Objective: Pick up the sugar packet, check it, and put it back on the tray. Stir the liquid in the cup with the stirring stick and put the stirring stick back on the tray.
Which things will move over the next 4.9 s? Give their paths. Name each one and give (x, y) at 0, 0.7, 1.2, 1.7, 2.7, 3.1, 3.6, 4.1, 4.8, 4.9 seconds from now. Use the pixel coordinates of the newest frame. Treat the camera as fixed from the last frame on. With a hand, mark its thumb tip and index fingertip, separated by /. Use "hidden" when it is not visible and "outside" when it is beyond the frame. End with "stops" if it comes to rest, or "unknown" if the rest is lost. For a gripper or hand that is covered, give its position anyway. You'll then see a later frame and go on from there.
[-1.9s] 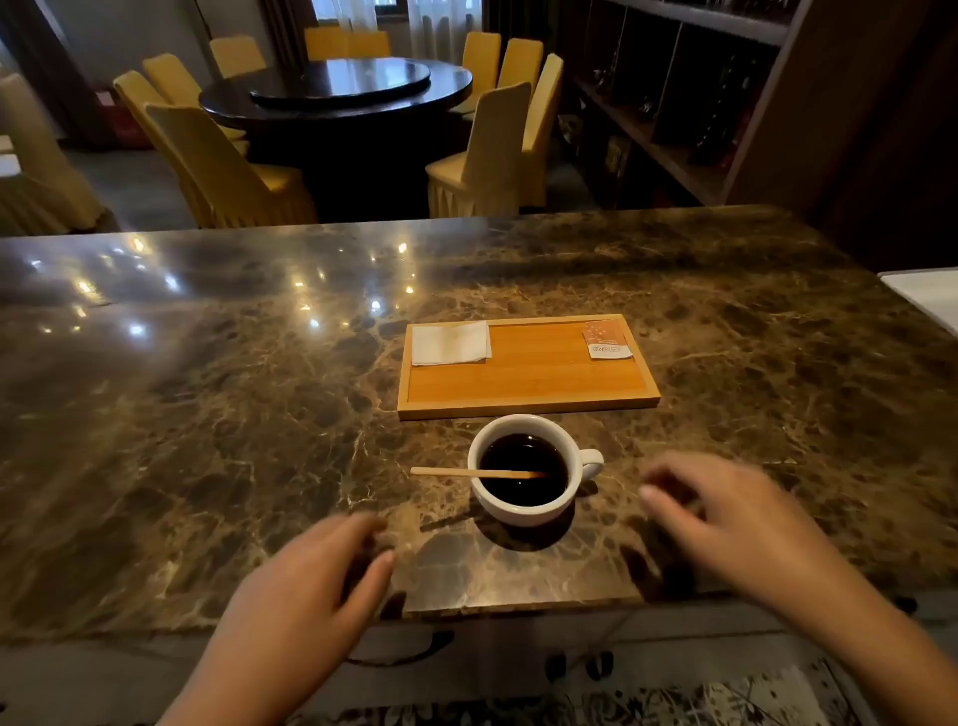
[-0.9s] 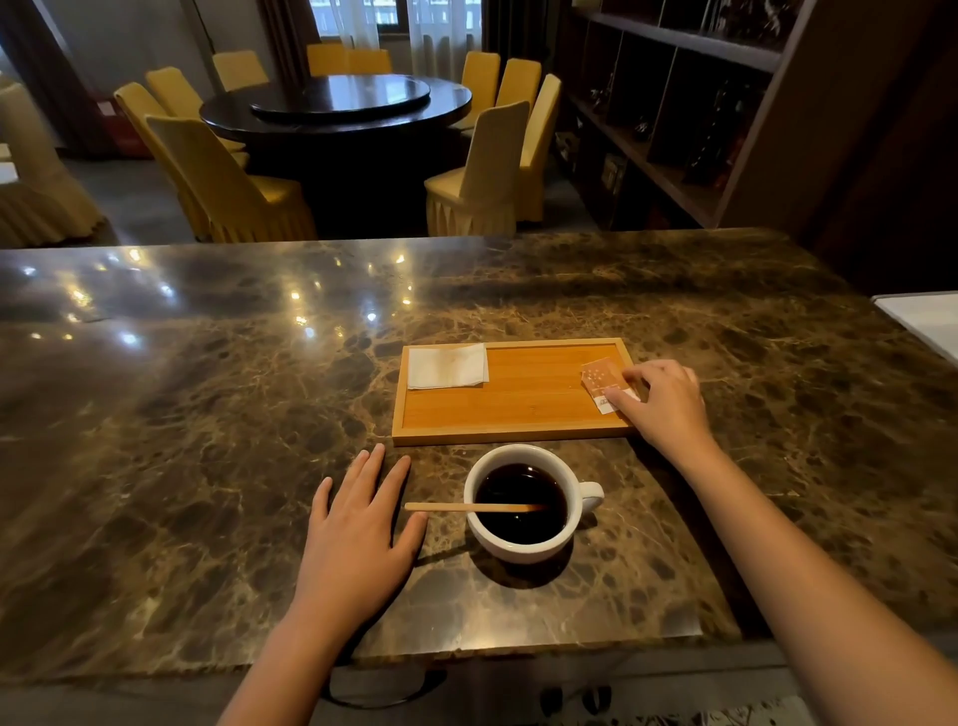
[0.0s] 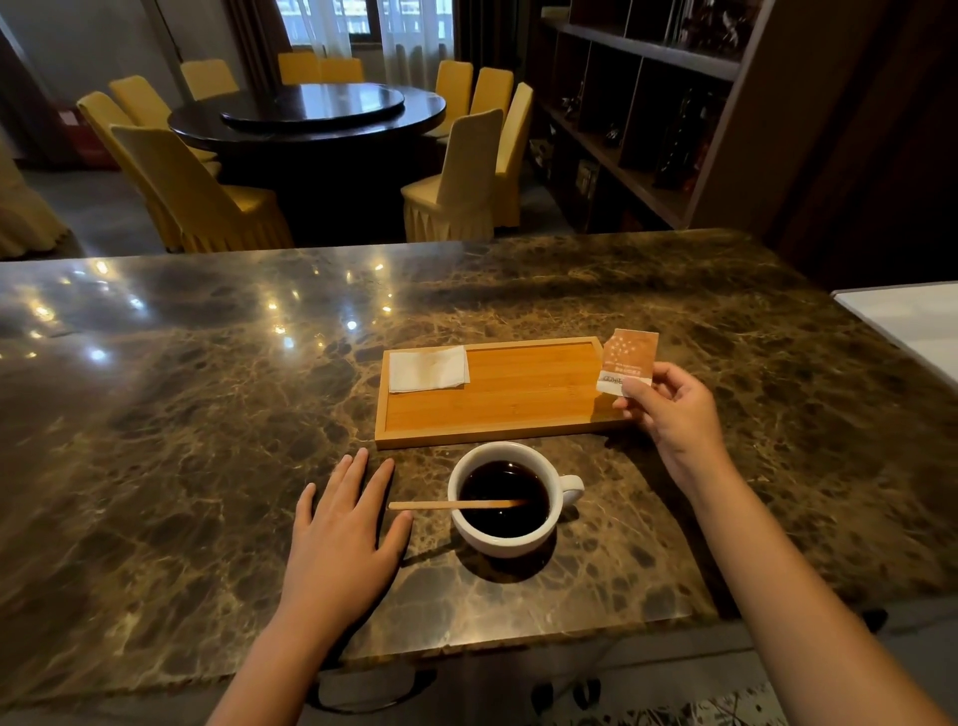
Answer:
orange and white sugar packet: (627, 362) (551, 413) (524, 438) (543, 423) (587, 368) (577, 373) stops
wooden stirring stick: (457, 504) (457, 504) (457, 504) (457, 504) (457, 504) (457, 504) (457, 504) (457, 504) (529, 455) (550, 455)
right hand: (625, 379)/(628, 363) (574, 400)/(565, 398) (551, 419)/(543, 414) (568, 416)/(552, 385) (598, 372)/(609, 368) (579, 384)/(575, 368) (560, 378)/(558, 362) (455, 451)/(444, 413) (525, 433)/(517, 422) (557, 429)/(553, 424)

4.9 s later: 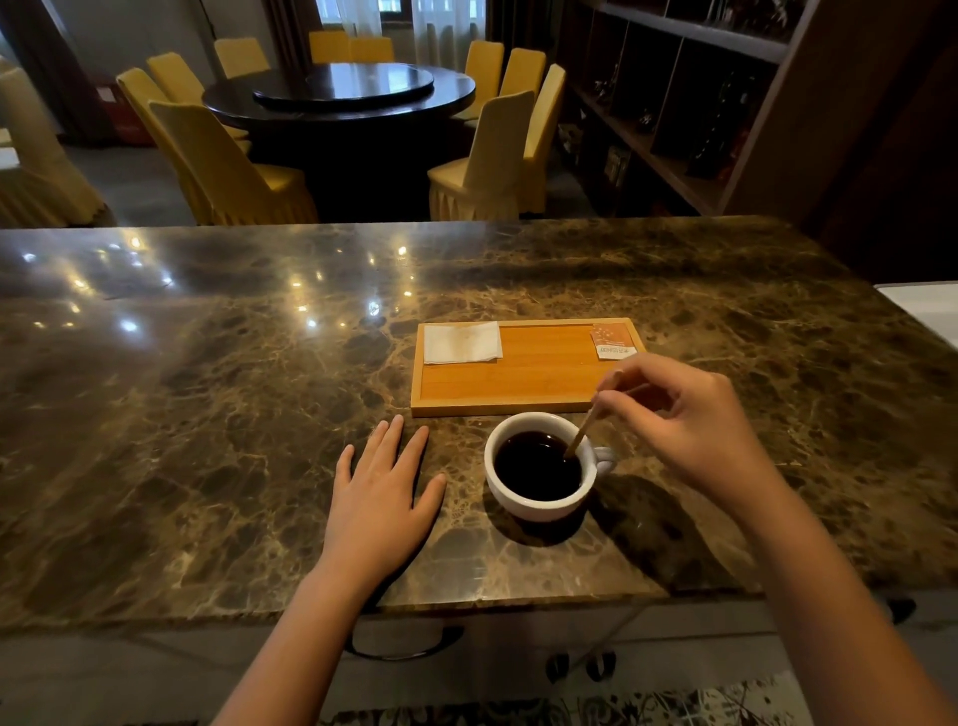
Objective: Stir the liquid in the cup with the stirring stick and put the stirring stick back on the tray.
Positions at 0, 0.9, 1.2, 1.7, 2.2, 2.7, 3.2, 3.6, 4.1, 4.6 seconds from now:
wooden stirring stick: (585, 427) (591, 458) (577, 438) (586, 461) (595, 445) (565, 439) (588, 463) (616, 432) (643, 378) (497, 318)
right hand: (597, 399)/(593, 394) (607, 439)/(598, 441) (597, 429)/(586, 429) (601, 436)/(590, 443) (610, 443)/(593, 439) (587, 428)/(575, 428) (603, 443)/(592, 447) (652, 402)/(633, 406) (685, 335)/(663, 338) (510, 316)/(498, 301)

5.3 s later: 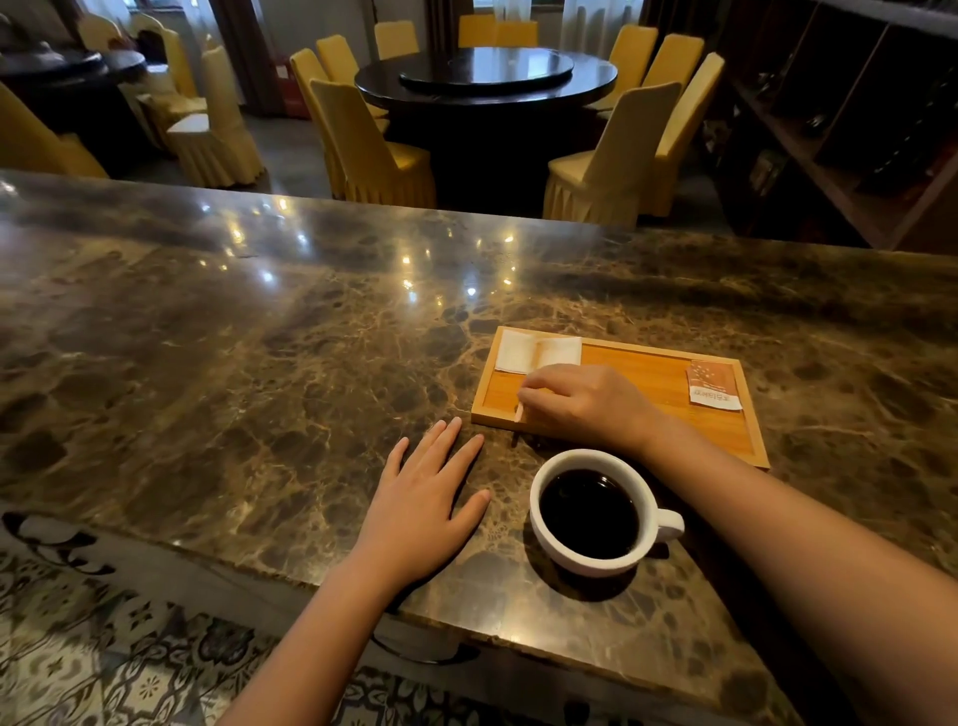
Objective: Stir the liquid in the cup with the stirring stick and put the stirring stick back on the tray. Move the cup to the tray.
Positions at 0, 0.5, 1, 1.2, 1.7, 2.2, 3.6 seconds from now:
white coffee cup: (593, 512) (593, 512) (593, 512) (589, 511) (590, 509) (647, 400) (636, 363)
right hand: (530, 410)/(525, 397) (588, 395)/(580, 382) (670, 510)/(647, 500) (656, 510)/(647, 522) (662, 500)/(655, 534) (718, 396)/(704, 420) (697, 355)/(683, 367)

